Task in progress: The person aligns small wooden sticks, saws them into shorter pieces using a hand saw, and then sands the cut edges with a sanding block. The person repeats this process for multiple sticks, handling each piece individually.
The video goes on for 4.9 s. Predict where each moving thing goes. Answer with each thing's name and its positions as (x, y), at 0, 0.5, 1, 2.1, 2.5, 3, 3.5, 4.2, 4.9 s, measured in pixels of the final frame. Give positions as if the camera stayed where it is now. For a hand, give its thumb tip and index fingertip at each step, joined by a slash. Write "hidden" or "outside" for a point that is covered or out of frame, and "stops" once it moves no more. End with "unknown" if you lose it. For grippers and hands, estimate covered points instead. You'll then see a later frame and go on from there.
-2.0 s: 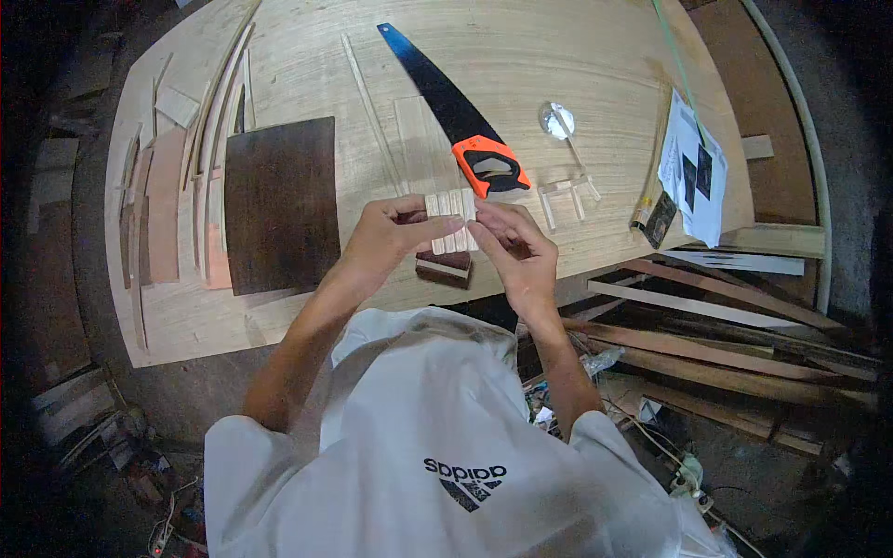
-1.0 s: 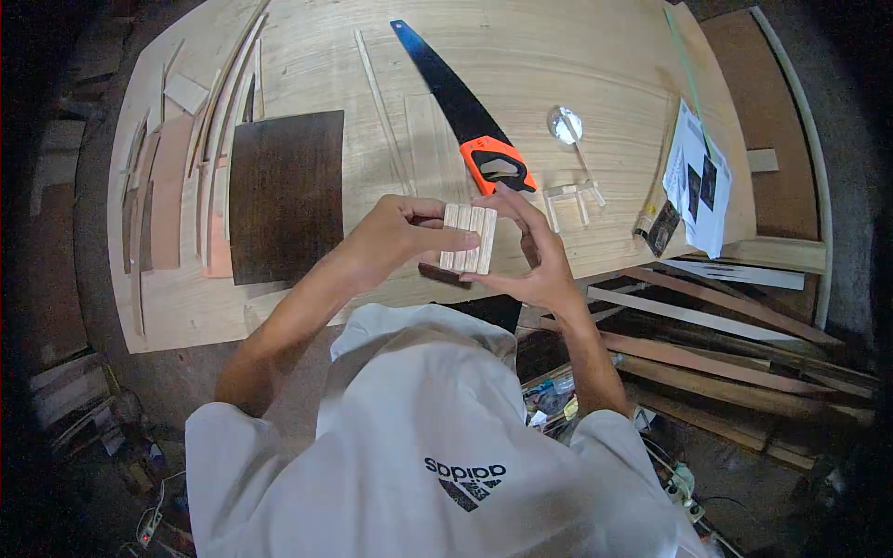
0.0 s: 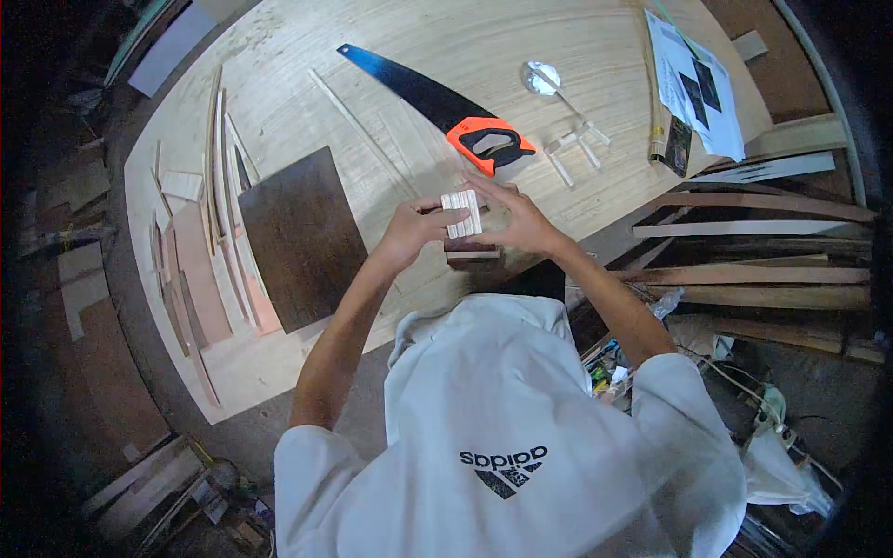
bundle of short wooden sticks: (462, 213) (462, 215) (460, 216) (458, 219) (461, 220) (461, 220) (460, 224) (453, 242) (469, 231)
left hand: (462, 214)/(463, 208) (462, 214)/(463, 208) (460, 217)/(460, 211) (458, 221)/(458, 213) (461, 220)/(462, 212) (462, 219)/(462, 211) (461, 222)/(464, 216) (456, 234)/(458, 234) (479, 226)/(481, 226)
right hand: (471, 241)/(467, 173) (473, 244)/(471, 169) (473, 253)/(470, 172) (471, 252)/(465, 172) (475, 252)/(470, 175) (474, 252)/(471, 174) (476, 255)/(466, 180) (470, 268)/(452, 198) (485, 261)/(477, 189)

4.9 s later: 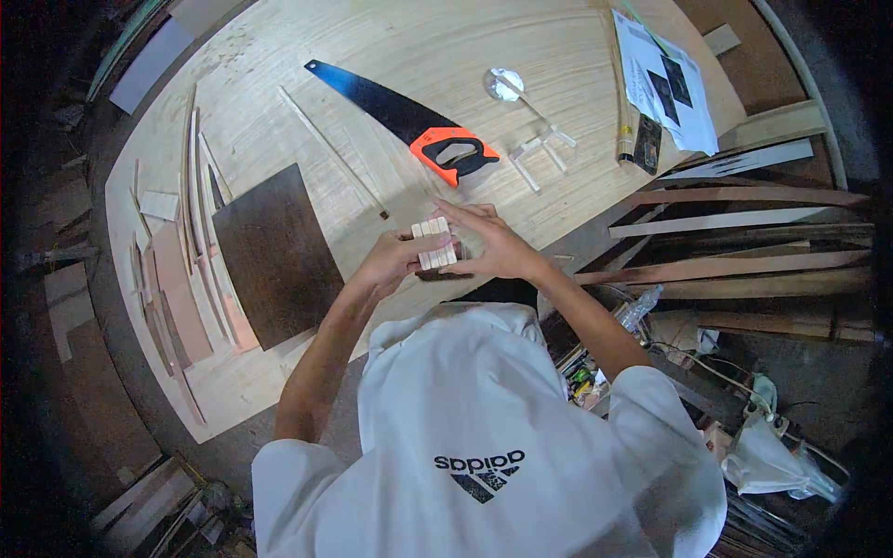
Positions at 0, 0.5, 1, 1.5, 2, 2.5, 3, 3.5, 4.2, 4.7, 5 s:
bundle of short wooden sticks: (434, 243) (434, 237) (441, 221) (444, 219) (436, 222) (438, 221) (436, 220) (432, 220) (427, 227) (436, 221) (433, 206)
short wooden stick: (565, 137) (572, 143) (551, 142) (464, 206) (453, 219) (454, 220) (451, 220) (444, 222) (441, 229) (448, 220) (440, 195)
left hand: (442, 237)/(446, 237) (447, 230)/(450, 231) (453, 213)/(455, 218) (454, 217)/(456, 217) (446, 220)/(447, 216) (445, 222)/(446, 217) (445, 219)/(446, 216) (437, 218)/(442, 213) (434, 228)/(435, 220) (437, 218)/(441, 215) (436, 199)/(437, 205)
right hand: (452, 272)/(439, 200) (568, 153)/(575, 139) (554, 167)/(555, 149) (473, 236)/(474, 194) (470, 231)/(465, 196) (471, 232)/(466, 197) (467, 232)/(464, 196) (461, 232)/(458, 197) (456, 237)/(453, 204) (458, 227)/(453, 200) (448, 208)/(445, 190)

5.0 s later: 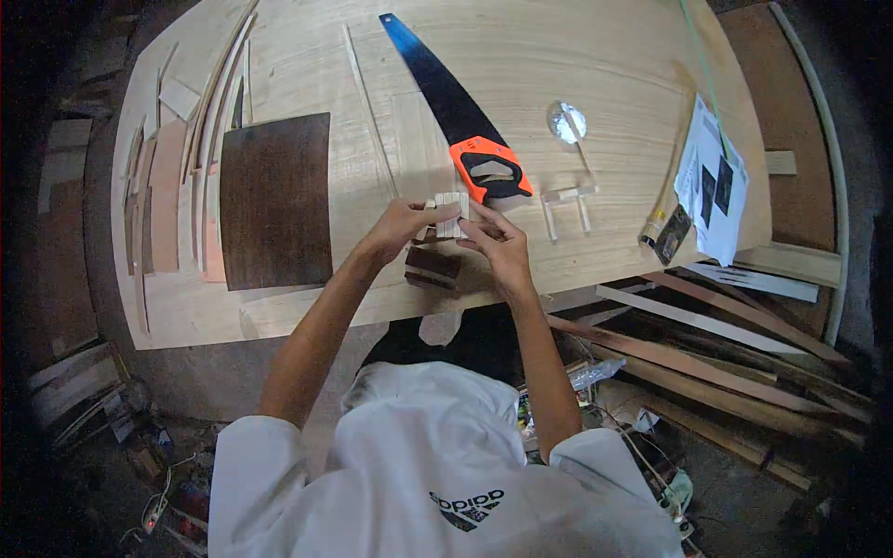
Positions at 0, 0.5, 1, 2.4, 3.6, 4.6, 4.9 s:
bundle of short wooden sticks: (449, 216) (432, 203) (434, 206) (429, 313) (420, 327) (431, 313) (416, 322)
left hand: (456, 212)/(453, 216) (440, 185)/(436, 190) (447, 204)/(453, 183) (407, 333)/(397, 275) (407, 341)/(413, 289) (413, 341)/(430, 263) (402, 352)/(420, 275)
right hand: (464, 225)/(468, 204) (446, 213)/(448, 191) (436, 237)/(444, 209) (453, 332)/(466, 298) (445, 340)/(448, 311) (444, 338)/(450, 295) (431, 360)/(437, 310)

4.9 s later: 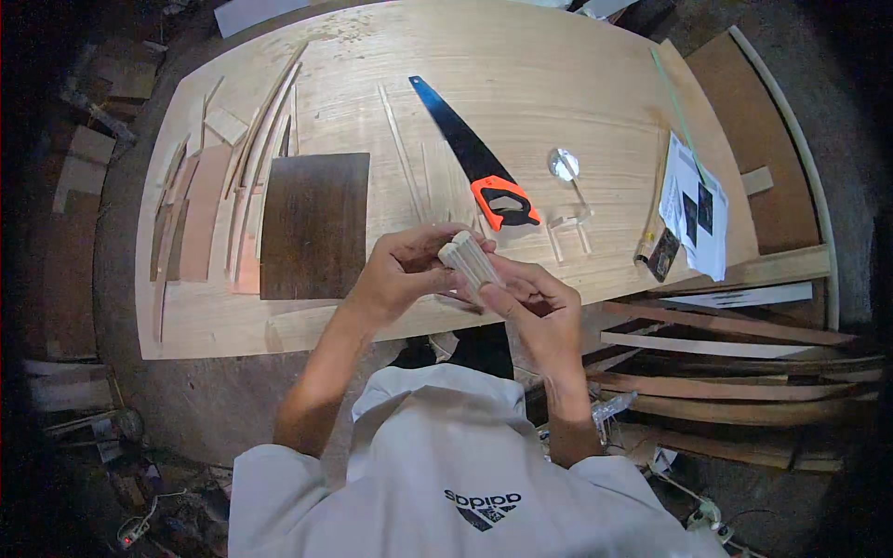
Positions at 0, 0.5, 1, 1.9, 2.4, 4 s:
bundle of short wooden sticks: (470, 265) (463, 265) (453, 271) (463, 272) (485, 252) (448, 184)
left hand: (460, 284)/(472, 234) (444, 267)/(445, 188) (437, 281)/(442, 202) (442, 288)/(445, 233) (447, 265)/(477, 234) (433, 195)/(441, 187)
right hand: (482, 297)/(485, 257) (461, 301)/(489, 250) (457, 304)/(479, 258) (465, 307)/(487, 258) (480, 278)/(495, 233) (451, 188)/(455, 183)

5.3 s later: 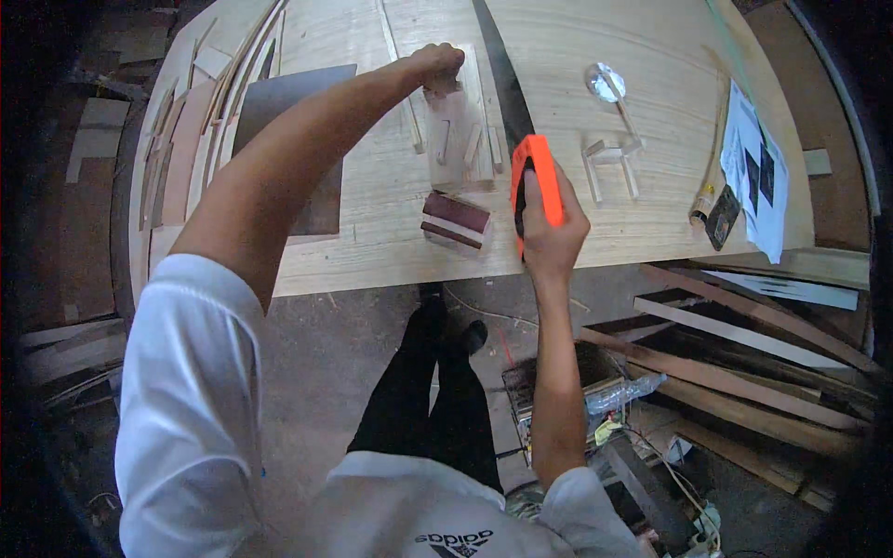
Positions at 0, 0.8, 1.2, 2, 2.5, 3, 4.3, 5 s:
hand saw with orange handle: (516, 112) (499, 168) (495, 160) (519, 212) (498, 195) (497, 196) (501, 193) (506, 177)
right hand: (532, 178)/(546, 157) (511, 247)/(528, 220) (503, 244)/(522, 216) (509, 318)/(530, 294) (510, 292)/(530, 265) (510, 292)/(531, 264) (520, 290)/(535, 261) (537, 281)/(551, 252)

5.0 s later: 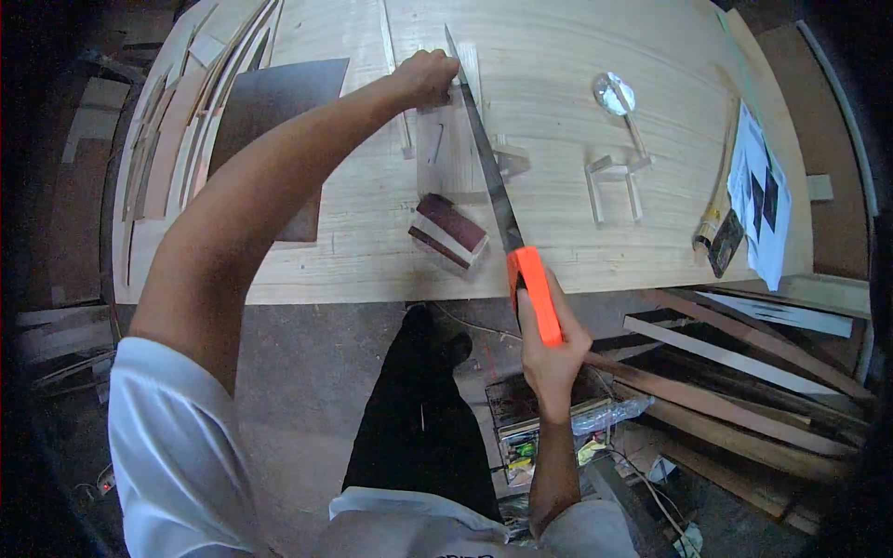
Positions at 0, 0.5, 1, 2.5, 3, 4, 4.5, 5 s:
hand saw with orange handle: (497, 190) (494, 196) (500, 218) (496, 206) (491, 209) (489, 194) (483, 217) (537, 206)
right hand: (526, 307)/(544, 275) (520, 311)/(538, 278) (523, 315)/(542, 282) (510, 318)/(534, 287) (507, 319)/(529, 288) (513, 312)/(529, 284) (514, 329)/(528, 299) (548, 340)/(563, 315)

